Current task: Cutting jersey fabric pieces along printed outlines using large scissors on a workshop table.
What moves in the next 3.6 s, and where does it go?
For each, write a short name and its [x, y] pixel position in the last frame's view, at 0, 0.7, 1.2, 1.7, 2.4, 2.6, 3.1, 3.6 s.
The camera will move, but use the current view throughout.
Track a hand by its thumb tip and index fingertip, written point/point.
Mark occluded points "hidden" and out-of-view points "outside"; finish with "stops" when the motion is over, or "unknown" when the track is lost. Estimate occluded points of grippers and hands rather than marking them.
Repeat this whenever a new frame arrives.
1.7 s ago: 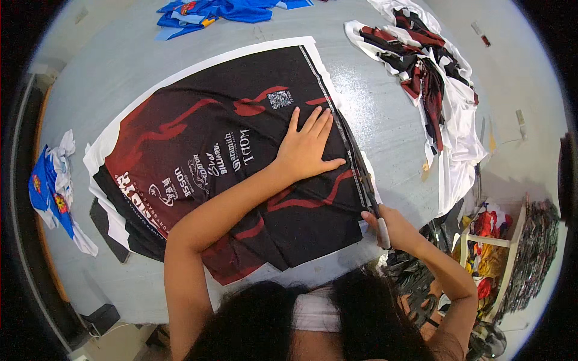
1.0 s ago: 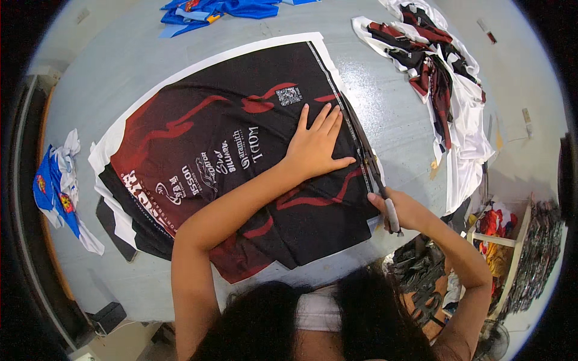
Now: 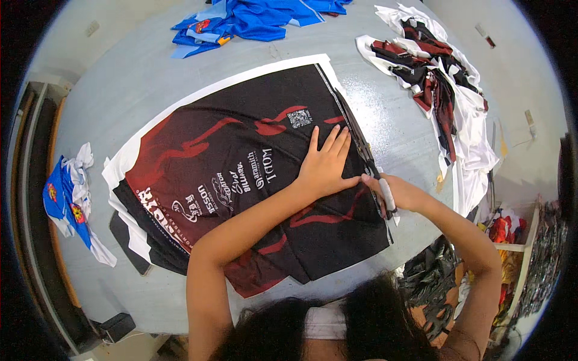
black and red printed jersey panel: [255, 176] [251, 178] [250, 179] [240, 181] [234, 188] [235, 186] [254, 193] [260, 186]
large black tailor scissors: [372, 168] [361, 138] [355, 123] [352, 111] [372, 133] [402, 203] [398, 272] [416, 208]
thin white fabric offcut strip: [395, 213] [395, 213] [395, 213] [395, 213] [395, 213] [395, 213] [395, 213] [391, 328]
left hand: [358, 179]/[347, 135] [361, 179]/[348, 135] [363, 180]/[349, 136] [365, 180]/[350, 134] [364, 174]/[351, 128] [363, 172]/[349, 126] [360, 170]/[352, 129] [394, 307]/[404, 301]
right hand: [361, 179]/[377, 196] [352, 153]/[362, 162] [342, 133]/[349, 140] [342, 121]/[358, 144] [366, 135]/[371, 157] [401, 204]/[394, 221] [396, 282]/[378, 289] [407, 250]/[407, 250]

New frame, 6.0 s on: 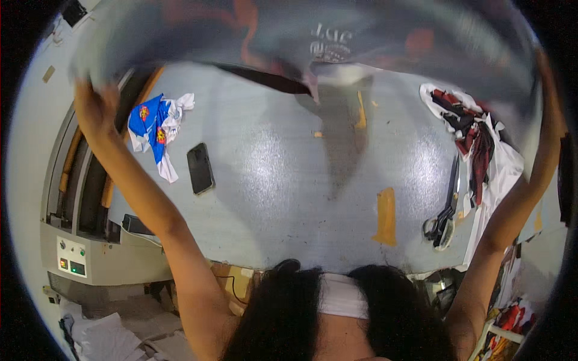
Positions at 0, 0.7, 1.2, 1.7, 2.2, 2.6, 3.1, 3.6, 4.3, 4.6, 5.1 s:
black and red printed jersey panel: [321, 38] [305, 120] [310, 121] [310, 121] [311, 123] [304, 126] [308, 131] [312, 131] [307, 126] [303, 123] [335, 170]
large black tailor scissors: [448, 209] [448, 209] [448, 209] [448, 209] [448, 209] [450, 207] [447, 219] [425, 253] [420, 256] stops
left hand: [100, 61]/[114, 43] [286, 115]/[285, 110] [378, 172]/[382, 156] [382, 169]/[388, 149] [307, 143]/[305, 129] [265, 151]/[259, 140] [357, 175]/[364, 164] [367, 184]/[375, 166] [334, 96]/[329, 87] [336, 176]/[351, 155] [411, 182]/[416, 170]
right hand: [506, 109]/[507, 77] [367, 210]/[373, 184] [369, 210]/[376, 190] [374, 213]/[378, 199] [419, 221]/[427, 209] [437, 228]/[449, 221] [439, 229]/[445, 229] [426, 278]/[419, 276] [417, 276]/[414, 279] [414, 278]/[413, 280] [421, 275]/[411, 279]

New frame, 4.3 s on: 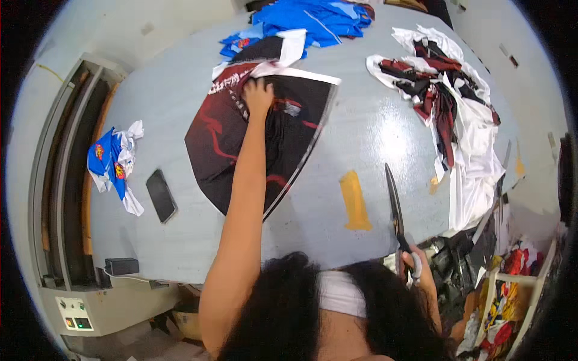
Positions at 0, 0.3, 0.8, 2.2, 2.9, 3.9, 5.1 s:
black and red printed jersey panel: [257, 126] [250, 125] [292, 165] [291, 161] [288, 164] [259, 171] [259, 169]
large black tailor scissors: [400, 233] [399, 232] [402, 234] [380, 208] [422, 198] [405, 204] [418, 191]
left hand: [277, 90]/[270, 82] [294, 171]/[305, 146] [374, 160]/[377, 146] [348, 161]/[349, 130] [285, 177]/[276, 157] [300, 166]/[297, 144] [297, 207]/[296, 179]
right hand: [402, 254]/[401, 257] [400, 255]/[400, 258] [406, 252]/[398, 257] [376, 223]/[381, 238] [418, 222]/[431, 221] [398, 352]/outside [366, 247]/[348, 250]

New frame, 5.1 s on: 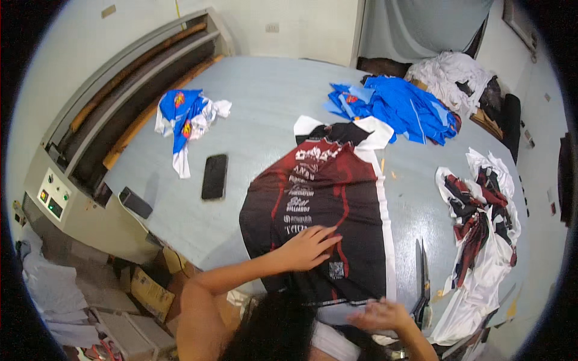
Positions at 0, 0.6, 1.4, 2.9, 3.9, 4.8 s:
black and red printed jersey panel: [316, 212] [329, 223] [394, 56] [318, 212] [324, 217] [317, 211]
left hand: [327, 259]/[340, 237] [250, 247]/[266, 240] outside [380, 199]/[385, 189] [368, 174]/[371, 165] [376, 158]/[374, 146]
right hand: [362, 319]/[349, 313] [403, 351]/[400, 346] unknown

